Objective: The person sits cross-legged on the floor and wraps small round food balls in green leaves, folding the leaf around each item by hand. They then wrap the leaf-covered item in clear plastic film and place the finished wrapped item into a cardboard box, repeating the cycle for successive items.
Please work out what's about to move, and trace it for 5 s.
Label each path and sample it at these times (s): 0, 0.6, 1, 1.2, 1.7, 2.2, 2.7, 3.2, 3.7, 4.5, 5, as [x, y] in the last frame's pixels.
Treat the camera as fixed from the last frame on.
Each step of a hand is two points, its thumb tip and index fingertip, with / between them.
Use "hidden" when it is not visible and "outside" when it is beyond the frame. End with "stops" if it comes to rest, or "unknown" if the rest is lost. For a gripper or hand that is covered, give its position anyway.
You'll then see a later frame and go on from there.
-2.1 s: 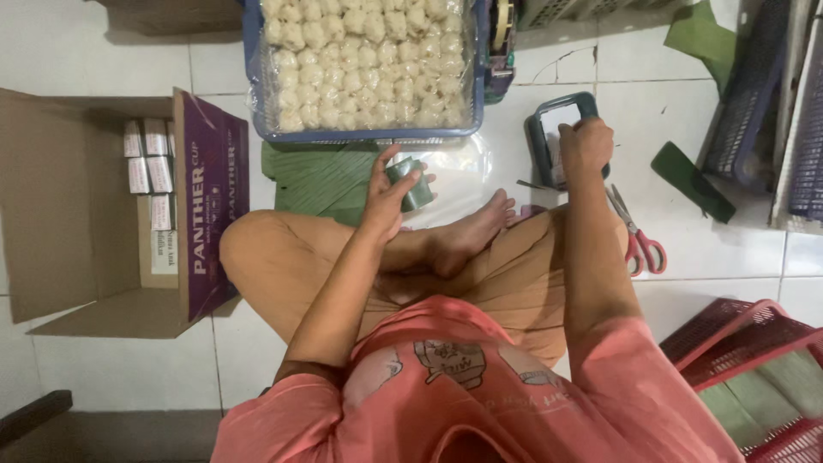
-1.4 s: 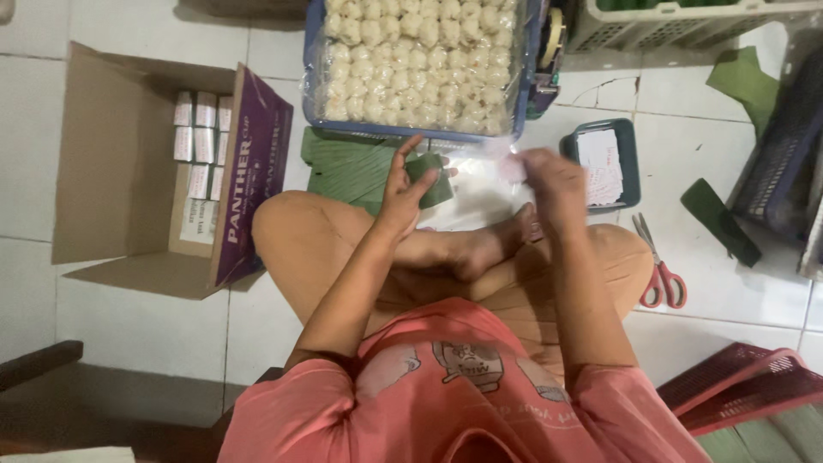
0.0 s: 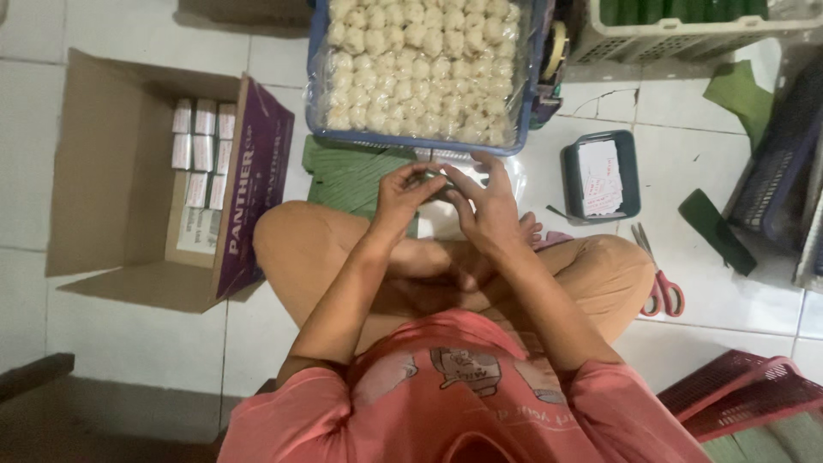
green leaf-wrapped parcel: [441, 181] [464, 171] [476, 168] [474, 167] [459, 182] [410, 189] [179, 156] [186, 177] [189, 176] [178, 181] [178, 181]
white paper label with red print: [441, 170] [458, 165] [470, 161] [477, 159] [442, 173] [408, 187] [177, 154] [187, 173] [189, 173] [178, 181] [178, 181]
left hand: [439, 181]/[441, 166] [450, 167]/[447, 162] [469, 183]/[464, 177] [465, 187]/[465, 183] [452, 192]/[446, 185] [419, 205]/[412, 166] [205, 159]/[182, 157] [203, 181]/[179, 170] [245, 165]/[192, 175] [435, 190]/[414, 177] [422, 188]/[413, 178]
right hand: [453, 197]/[451, 167] [546, 103]/[544, 103] [551, 120]/[552, 121] [542, 129]/[546, 128] [466, 192]/[487, 190] [435, 199]/[432, 149] [259, 248]/[227, 197] [274, 263]/[235, 244] [301, 257]/[279, 250] [499, 191]/[505, 189] [485, 196]/[485, 193]

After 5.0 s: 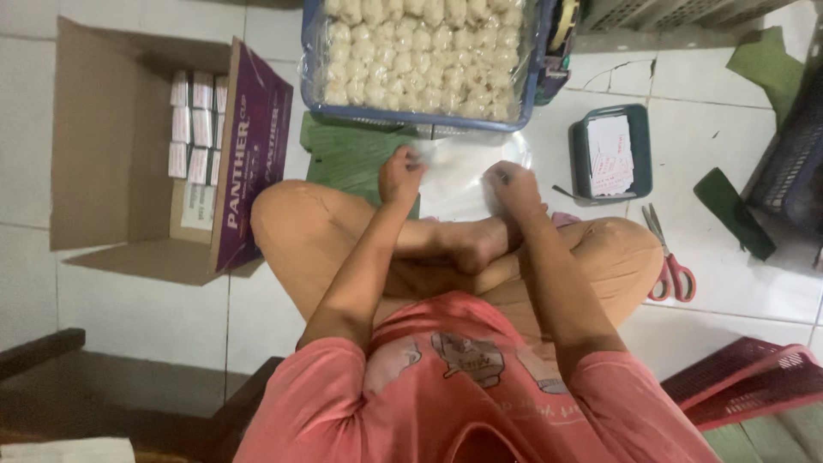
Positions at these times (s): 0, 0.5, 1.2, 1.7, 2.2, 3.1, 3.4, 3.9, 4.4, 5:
clear plastic film sheet: [460, 170] [423, 113] outside [473, 113] [440, 132] [426, 134] [444, 156] [453, 158] [478, 162] [414, 168]
pale round food ball: hidden hidden outside [478, 119] [431, 149] [415, 149] [448, 160] [460, 160] [482, 165] [414, 170]
green leaf wrapper: hidden hidden hidden hidden hidden hidden hidden [373, 151] [372, 142] [397, 174]
left hand: [425, 167]/[416, 157] [399, 73]/[404, 66] outside [475, 111]/[461, 99] [417, 149]/[416, 123] [428, 158]/[423, 132] [442, 156]/[441, 150] [361, 172]/[345, 136] [347, 147]/[337, 133] [375, 148]/[421, 141]
right hand: [490, 176]/[490, 173] [461, 187]/[456, 180] [460, 185]/[458, 176] [491, 143]/[505, 118] [441, 158]/[446, 146] [418, 169]/[431, 143] [443, 176]/[461, 143] [468, 162]/[463, 154] [477, 165]/[478, 152] [420, 173]/[425, 155]

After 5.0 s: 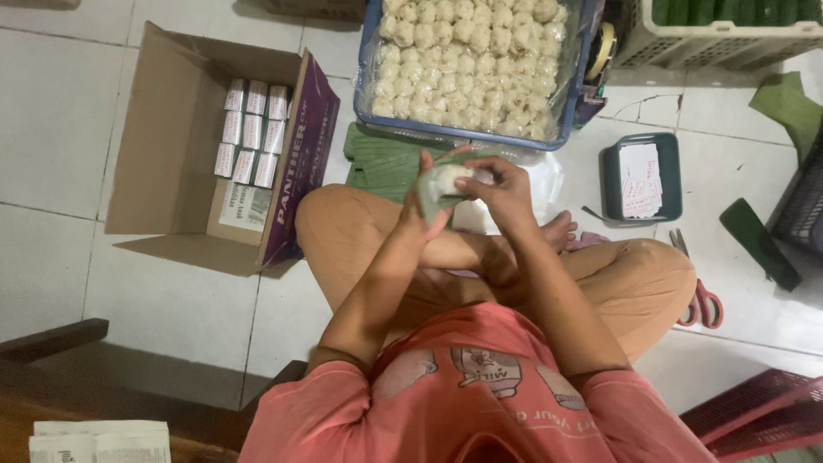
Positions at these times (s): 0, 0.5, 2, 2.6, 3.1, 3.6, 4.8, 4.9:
green leaf wrapper: [437, 184] [476, 156] [515, 187] [514, 181] [513, 180] [492, 171] [485, 189] [485, 188]
left hand: [419, 158]/[461, 155] [479, 164]/[468, 143] [478, 188]/[464, 177] [479, 184]/[463, 163] [455, 160]/[451, 163] [465, 165]/[471, 147] [494, 189]/[485, 164] [496, 188]/[488, 162]
right hand: [460, 184]/[465, 168] [483, 173]/[497, 150] [518, 186]/[532, 171] [512, 179]/[528, 162] [513, 177]/[529, 162] [505, 175]/[515, 168] [630, 167]/[622, 163] [626, 166]/[622, 165]

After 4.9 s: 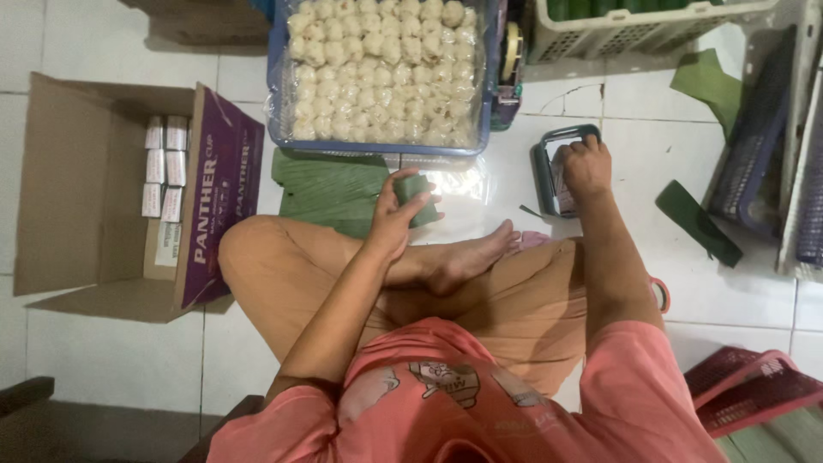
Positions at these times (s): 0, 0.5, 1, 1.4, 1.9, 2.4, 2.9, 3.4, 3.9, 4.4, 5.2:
green leaf wrapper: [415, 199] [394, 210] [397, 213] [407, 204] [383, 206] [366, 200] [377, 196] [422, 196] [428, 170] [398, 176] [360, 189]
white paper label with red print: hidden hidden hidden [563, 152] [448, 218] [378, 209] [384, 184] [388, 180] [391, 175] [396, 169] [359, 182]
left hand: [425, 198]/[415, 173] [403, 205]/[388, 184] [406, 207]/[394, 186] [417, 200]/[405, 177] [392, 202]/[374, 170] [379, 210]/[357, 171] [383, 205]/[373, 174] [407, 191]/[407, 187] [423, 183]/[417, 171] [398, 194]/[397, 188] [353, 213]/[335, 179]
right hand: [566, 158]/[563, 157] [568, 158]/[564, 158] [573, 149]/[568, 148] [564, 155]/[564, 152] [466, 215]/[463, 211] [391, 202]/[391, 192] [393, 221]/[385, 188] [535, 99]/[532, 102] [514, 119]/[517, 120] [496, 146]/[491, 143] [382, 194]/[371, 164]

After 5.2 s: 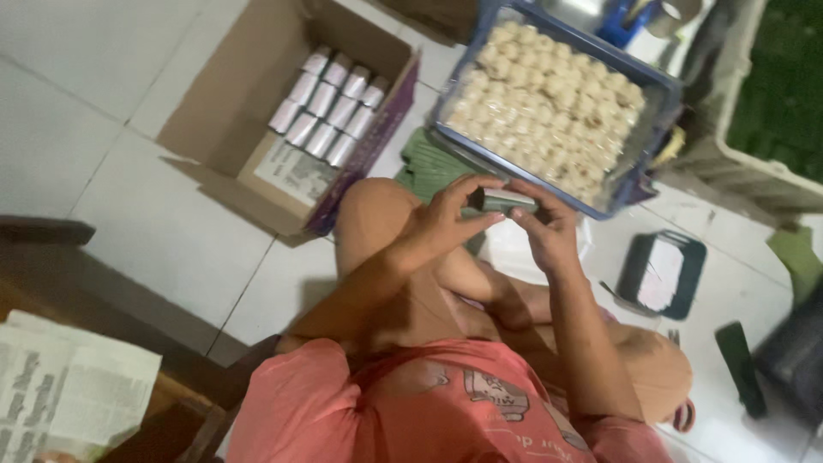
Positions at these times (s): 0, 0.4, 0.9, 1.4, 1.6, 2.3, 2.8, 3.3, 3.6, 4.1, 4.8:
purple Panther cardboard box: [293, 118] [293, 118] [305, 133] [299, 122] [295, 113] stops
green leaf wrapper: [504, 202] [348, 103] [344, 196] [338, 197] hidden hidden hidden hidden hidden hidden hidden
white paper label with red print: [507, 195] [344, 98] [344, 191] [339, 196] hidden hidden hidden hidden hidden hidden hidden
clear plastic film sheet: hidden hidden hidden hidden hidden [518, 240] [522, 236] [548, 122] [613, 86] [610, 118] [499, 192]
pale round food ball: hidden hidden hidden hidden hidden hidden hidden hidden hidden [604, 143] [531, 202]
left hand: [498, 220]/[498, 184] [349, 120]/[327, 107] [348, 211]/[332, 207] [334, 182]/[333, 180] [395, 100]/[384, 82] [493, 244]/[496, 224] [518, 254]/[519, 253] [535, 83]/[533, 76] [619, 96]/[630, 85] [613, 137]/[605, 125] [479, 210]/[489, 204]
right hand: [512, 214]/[515, 184] [365, 190]/[360, 145] [376, 218]/[367, 198] [369, 221]/[355, 192] [427, 222]/[424, 194] [532, 248]/[534, 236] [546, 239]/[545, 234] [557, 230]/[551, 226] [549, 227]/[551, 222] [548, 224]/[547, 220] [522, 213]/[545, 196]

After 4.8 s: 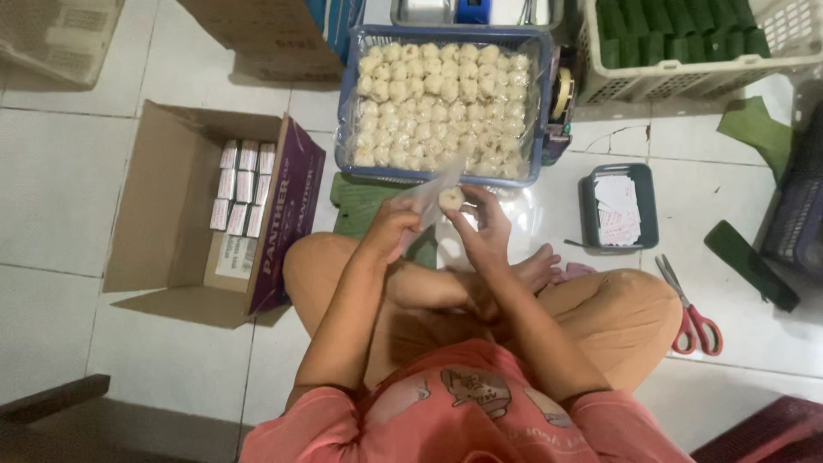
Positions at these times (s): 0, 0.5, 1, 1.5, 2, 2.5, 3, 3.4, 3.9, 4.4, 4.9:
clear plastic film sheet: [428, 199] [441, 199] [421, 199] [429, 190] [453, 217] [460, 212] [490, 217] [418, 220] hidden hidden hidden
pale round food ball: [451, 199] [433, 221] [413, 214] [422, 208] [465, 226] [466, 218] [493, 219] [425, 216] hidden hidden hidden
green leaf wrapper: hidden hidden hidden hidden hidden [395, 200] [398, 208] [405, 222] [473, 180] [472, 187] [461, 246]
left hand: [418, 223]/[424, 214] [418, 212]/[426, 178] [426, 209]/[415, 197] [437, 211]/[426, 192] [454, 210]/[456, 208] [363, 195]/[364, 191] [385, 194]/[379, 197] [403, 192]/[433, 185] [469, 182]/[458, 156] [463, 193]/[467, 167] [450, 230]/[446, 230]
right hand: [448, 213]/[462, 189] [431, 236]/[432, 218] [445, 214]/[430, 214] [449, 225]/[462, 193] [457, 229]/[465, 207] [468, 223]/[466, 209] [486, 221]/[488, 204] [436, 220]/[437, 201] [473, 198]/[472, 182] [470, 204]/[479, 180] [463, 243]/[476, 236]

